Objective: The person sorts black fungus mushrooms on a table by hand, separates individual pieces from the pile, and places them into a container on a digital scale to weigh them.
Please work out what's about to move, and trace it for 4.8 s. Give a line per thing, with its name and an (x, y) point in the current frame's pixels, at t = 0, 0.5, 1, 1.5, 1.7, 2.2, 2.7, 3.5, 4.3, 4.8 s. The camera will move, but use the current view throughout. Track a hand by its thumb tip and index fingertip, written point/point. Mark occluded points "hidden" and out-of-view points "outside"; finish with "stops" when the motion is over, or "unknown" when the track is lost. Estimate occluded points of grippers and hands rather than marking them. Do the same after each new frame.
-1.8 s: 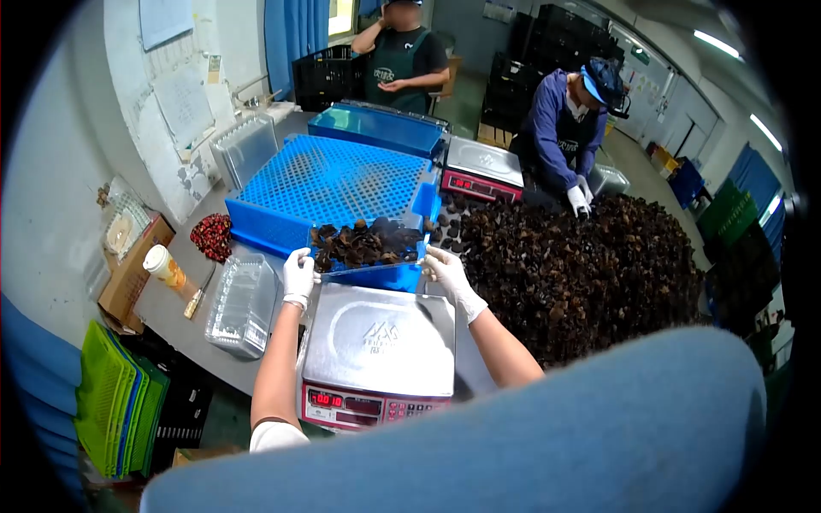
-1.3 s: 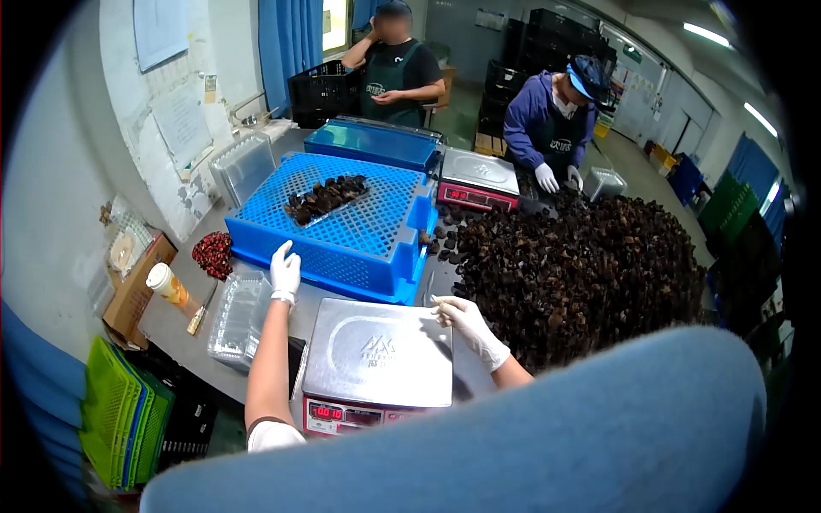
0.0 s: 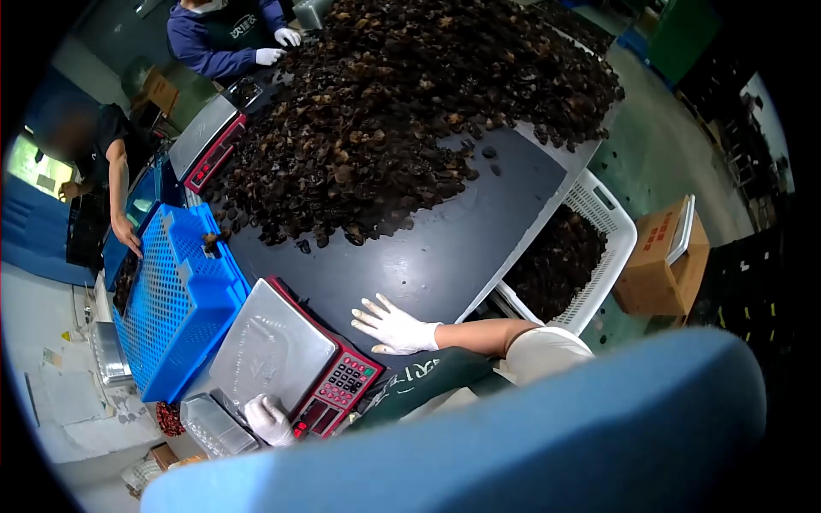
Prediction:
handful of black fungus: hidden hidden hidden hidden (412, 247) (412, 266) (402, 275) (410, 279) stops
left hand: (265, 400)/(263, 399) (358, 355)/(348, 338) (455, 326)/(461, 309) (398, 291)/(385, 272) (412, 275)/(390, 251) (404, 314)/(394, 302) (392, 312)/(372, 293) (361, 267)/(351, 250) (363, 296)/(359, 298) (380, 267)/(369, 251)
right hand: (375, 346)/(357, 317) (552, 235)/(574, 219) (464, 196)/(460, 187) (410, 256)/(406, 231) (421, 241)/(417, 216) (439, 311)/(422, 297) (401, 307)/(380, 282) (418, 229)/(420, 222) (523, 164)/(513, 177) (398, 268)/(381, 250)

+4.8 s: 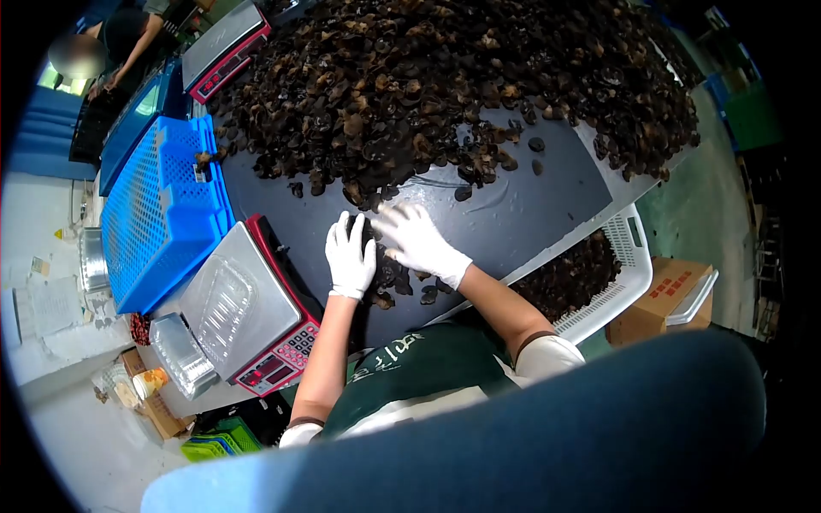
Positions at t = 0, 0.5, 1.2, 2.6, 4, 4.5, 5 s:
handful of black fungus: (396, 271) (395, 271) (387, 280) (370, 269) (231, 296) (242, 307) (242, 307)
left hand: (370, 242)/(363, 221) (347, 294)/(338, 274) (351, 299)/(339, 275) (375, 283)/(367, 268) (232, 328)/(223, 317) (236, 354)/(196, 331) (248, 347)/(206, 320)
right hand: (390, 248)/(377, 223) (451, 256)/(450, 247) (362, 238)/(361, 235) (386, 280)/(362, 243) (204, 307)/(204, 297) (253, 264)/(246, 253) (288, 280)/(277, 271)

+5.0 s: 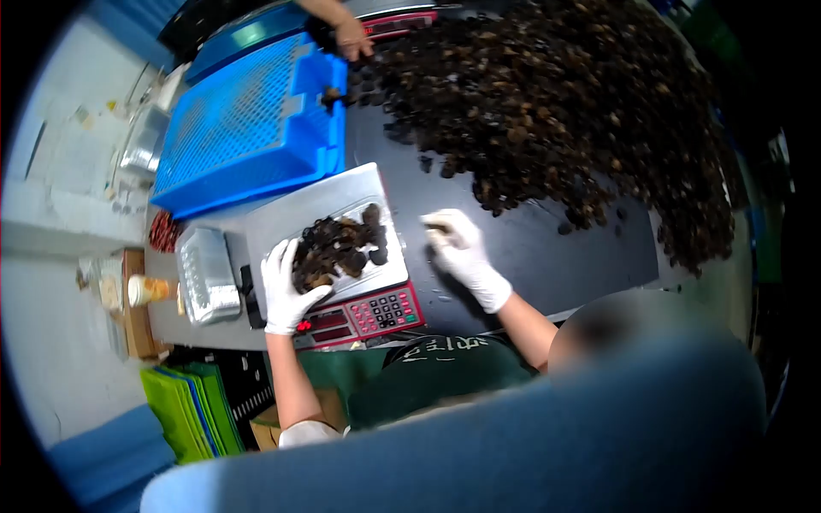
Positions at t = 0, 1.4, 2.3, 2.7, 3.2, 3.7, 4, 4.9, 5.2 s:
left hand: (331, 289)/(295, 241) (504, 227)/(509, 198) (475, 291)/(477, 269) (473, 293)/(472, 263) (478, 279)/(478, 254) (467, 283)/(466, 261) (463, 274)/(463, 255) (488, 252)/(498, 242) (465, 294)/(464, 265)
right hand: (430, 234)/(425, 221) (548, 211)/(569, 189) (512, 280)/(514, 256) (536, 220)/(536, 204) (524, 253)/(525, 235) (593, 237)/(594, 229) (557, 263)/(551, 256) (509, 275)/(509, 258) (523, 311)/(530, 282)

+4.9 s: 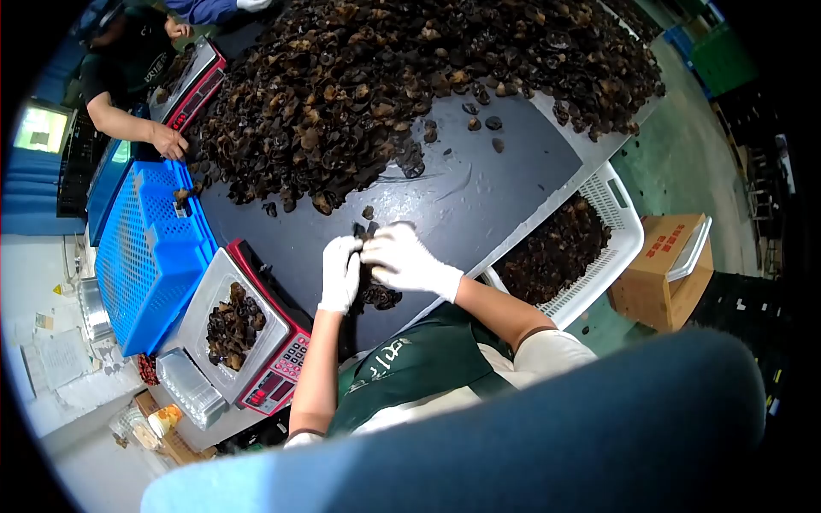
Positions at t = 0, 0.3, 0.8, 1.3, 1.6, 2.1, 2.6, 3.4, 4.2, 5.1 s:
handful of black fungus: (378, 292) (378, 292) (356, 285) (396, 217) (439, 200) (455, 212) (448, 213) (234, 300) hidden hidden
few black fungus pieces: hidden hidden hidden (329, 281) (343, 251) (343, 223) (352, 226) (209, 362) hidden hidden
left hand: (356, 258)/(360, 244) (349, 313)/(331, 289) (356, 302)/(334, 280) (334, 290)/(318, 272) (368, 259)/(327, 230) (349, 225)/(344, 217) (356, 224)/(353, 217) (212, 357)/(205, 352) (183, 382)/(183, 365) (189, 389)/(182, 373)
right hand: (376, 274)/(366, 260) (406, 304)/(391, 275) (369, 305)/(339, 261) (381, 203)/(382, 198) (435, 174)/(436, 173) (452, 189)/(448, 186) (442, 193)/(440, 192) (216, 308)/(214, 301) (203, 319)/(194, 299) (216, 320)/(209, 311)

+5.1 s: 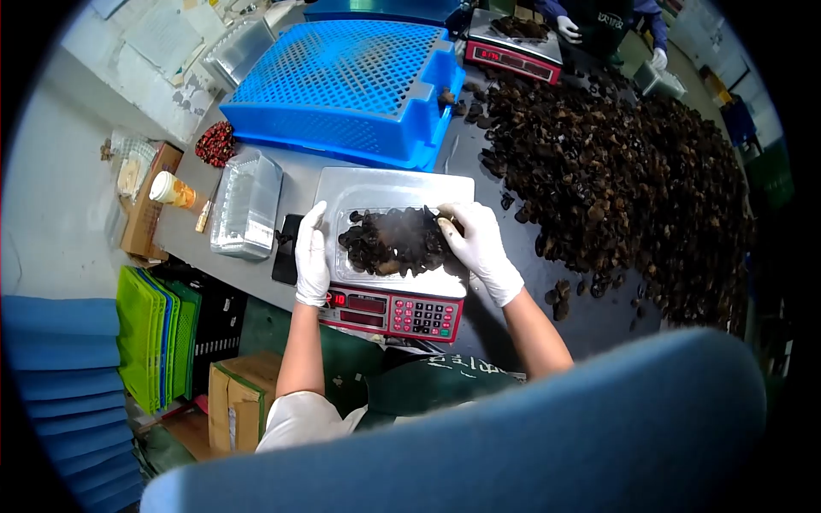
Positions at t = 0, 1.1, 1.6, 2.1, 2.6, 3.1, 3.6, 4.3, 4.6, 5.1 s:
small clump of black fungus: hidden hidden (423, 283) (482, 248) (495, 225) (511, 247) (497, 232) (465, 236) hidden hidden
left hand: (317, 228)/(321, 206) (382, 256)/(372, 245) (404, 301)/(405, 292) (432, 323)/(433, 311) (431, 288)/(433, 275) (463, 229)/(462, 217) (426, 211)/(426, 203) (401, 233)/(401, 225) (496, 309)/(499, 283) (398, 276)/(396, 255)
right hand: (442, 225)/(442, 211) (496, 237)/(495, 223) (437, 308)/(436, 266) (467, 259)/(480, 243) (479, 234)/(501, 202) (495, 255)/(513, 227) (488, 248)/(512, 211) (470, 249)/(474, 224) (499, 290)/(474, 291) (566, 262)/(549, 250)

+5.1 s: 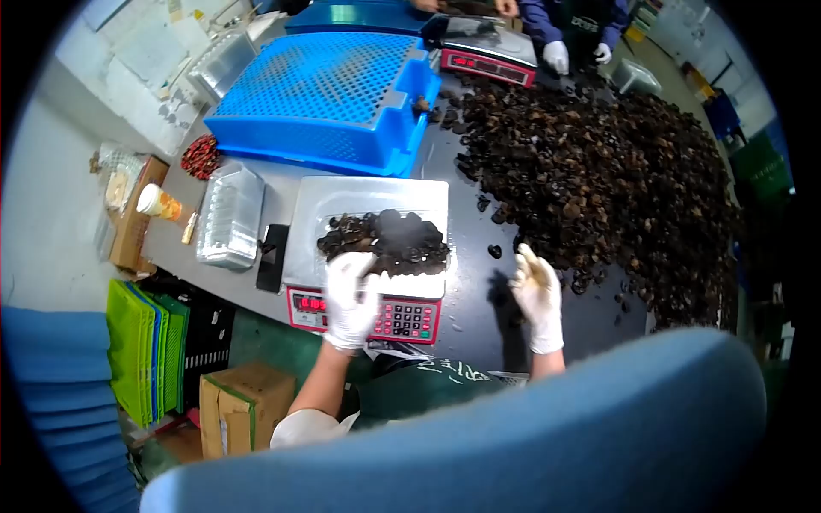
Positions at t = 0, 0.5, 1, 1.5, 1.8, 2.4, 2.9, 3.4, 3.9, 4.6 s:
clear plastic tray: (382, 244) (382, 244) (379, 246) (378, 245) (378, 245) (374, 227) (348, 127) (295, 69) stops
clear plastic tray: (231, 215) (231, 215) (231, 215) (231, 215) (231, 215) (231, 215) (231, 215) (231, 215) (238, 209) (297, 222)
left hand: (373, 277)/(370, 257) (324, 269)/(309, 252) (320, 270)/(312, 251) (278, 269)/(265, 251) (284, 268)/(270, 250) (314, 253)/(311, 240) (288, 159)/(284, 150) (269, 145)/(262, 133) (231, 213)/(230, 219) (316, 252)/(316, 249)
right hand: (541, 259)/(524, 247) (448, 203)/(457, 183) (441, 267)/(443, 257) (522, 238)/(525, 225) (484, 229)/(483, 216) (444, 244)/(445, 216) (406, 132)/(411, 122) (467, 185)/(459, 180) (576, 289)/(571, 282) (547, 295)/(551, 283)

